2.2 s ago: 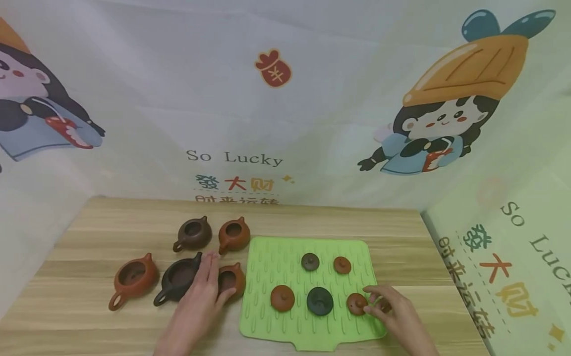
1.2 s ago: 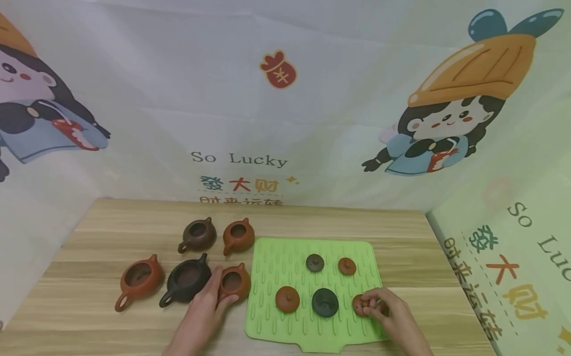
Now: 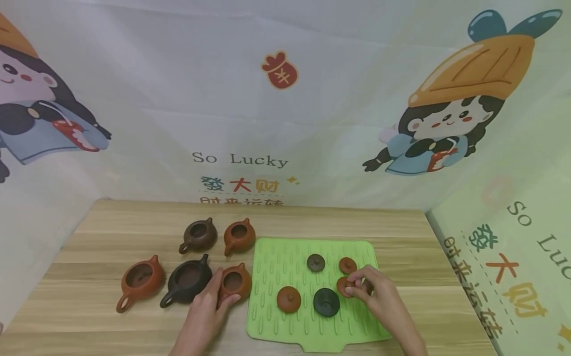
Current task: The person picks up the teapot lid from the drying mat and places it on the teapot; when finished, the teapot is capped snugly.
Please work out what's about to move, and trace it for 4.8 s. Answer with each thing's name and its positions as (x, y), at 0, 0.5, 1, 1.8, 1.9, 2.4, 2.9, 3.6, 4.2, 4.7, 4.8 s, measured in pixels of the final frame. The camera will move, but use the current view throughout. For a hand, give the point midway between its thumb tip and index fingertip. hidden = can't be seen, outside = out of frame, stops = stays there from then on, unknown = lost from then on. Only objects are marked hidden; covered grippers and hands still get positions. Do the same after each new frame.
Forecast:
red clay teapot lid: (346, 287) (331, 281) (313, 277) (279, 276) (274, 277) (261, 275) (247, 275) (235, 278) stops
right hand: (335, 280) (320, 274) (304, 271) (270, 269) (266, 269) (254, 268) (240, 267) (232, 269) (229, 272) (231, 272) (240, 273)

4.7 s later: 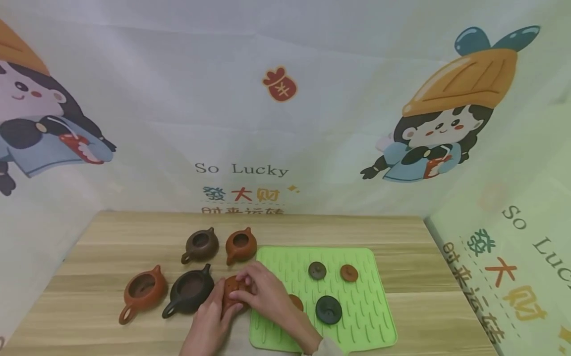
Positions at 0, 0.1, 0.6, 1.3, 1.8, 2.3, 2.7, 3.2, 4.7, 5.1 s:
black teapot lid: (328, 310) (328, 310) (328, 310) (328, 309) (328, 310) (328, 309) (327, 307) (316, 295) (284, 286) (273, 283)
left hand: (231, 281) (232, 281) (228, 271) (194, 272) (190, 276) stops
right hand: (233, 280) (242, 281) (318, 292) (320, 300) (320, 300) (319, 300) (318, 298) (308, 286) (279, 278) (269, 276)

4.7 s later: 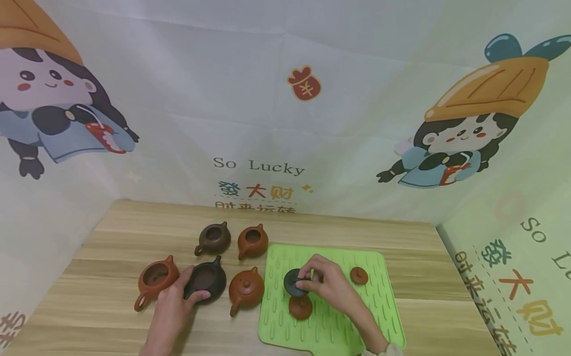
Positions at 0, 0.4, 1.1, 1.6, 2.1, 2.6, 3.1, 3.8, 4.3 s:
black teapot lid: (297, 283) (287, 280) (262, 276) (249, 272) (230, 268) (216, 269) (209, 273) (204, 273) (203, 275)
right hand: (290, 275) (280, 272) (257, 269) (244, 264) (228, 260) (214, 260) (208, 262) (203, 264) (202, 264)

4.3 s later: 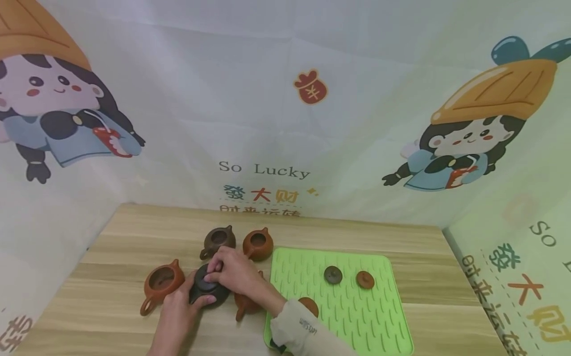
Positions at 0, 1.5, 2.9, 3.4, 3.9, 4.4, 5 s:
large red clay teapot lid: (307, 309) (307, 311) (306, 311) (304, 302) (290, 292) (275, 284) (265, 282)
left hand: (206, 276) (194, 267) (165, 272) stops
right hand: (207, 268) (294, 299) (297, 301) (296, 292) (283, 282) (270, 275) (262, 271)

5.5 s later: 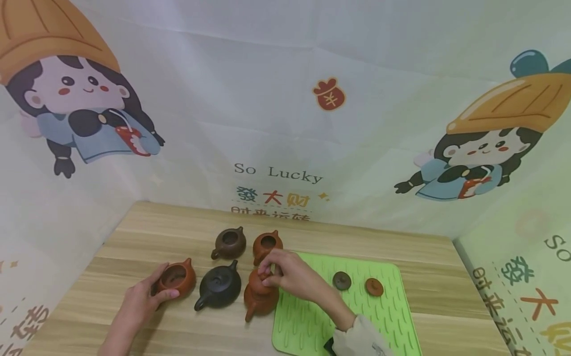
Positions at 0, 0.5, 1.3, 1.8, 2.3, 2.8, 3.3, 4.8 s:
large red clay teapot lid: (261, 281) (243, 277) (214, 275) (194, 269) (189, 269) (178, 271) (171, 277) hidden
left hand: (177, 269) (177, 268) (177, 269) (177, 269) (176, 270) (176, 271) (177, 270) (218, 239)
right hand: (257, 272) (238, 268) (213, 265) (196, 259) (191, 259) (182, 259) (176, 263) (357, 266)

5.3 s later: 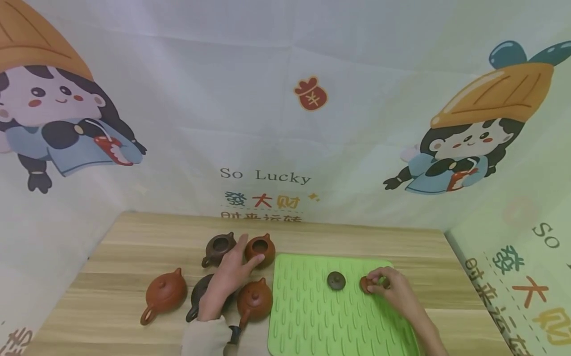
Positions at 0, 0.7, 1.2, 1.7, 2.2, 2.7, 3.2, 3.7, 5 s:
small red clay teapot lid: (368, 285) (368, 285) (363, 278) (338, 269) (314, 259) (291, 254) (271, 248) (260, 245) (259, 247)
left hand: (252, 239) (250, 243) (251, 244) (251, 243) (251, 244) (250, 244) (251, 244) (251, 244) (227, 229)
right hand: (354, 276) (354, 278) (350, 272) (326, 263) (304, 253) (282, 248) (263, 243) (253, 239) (325, 266)

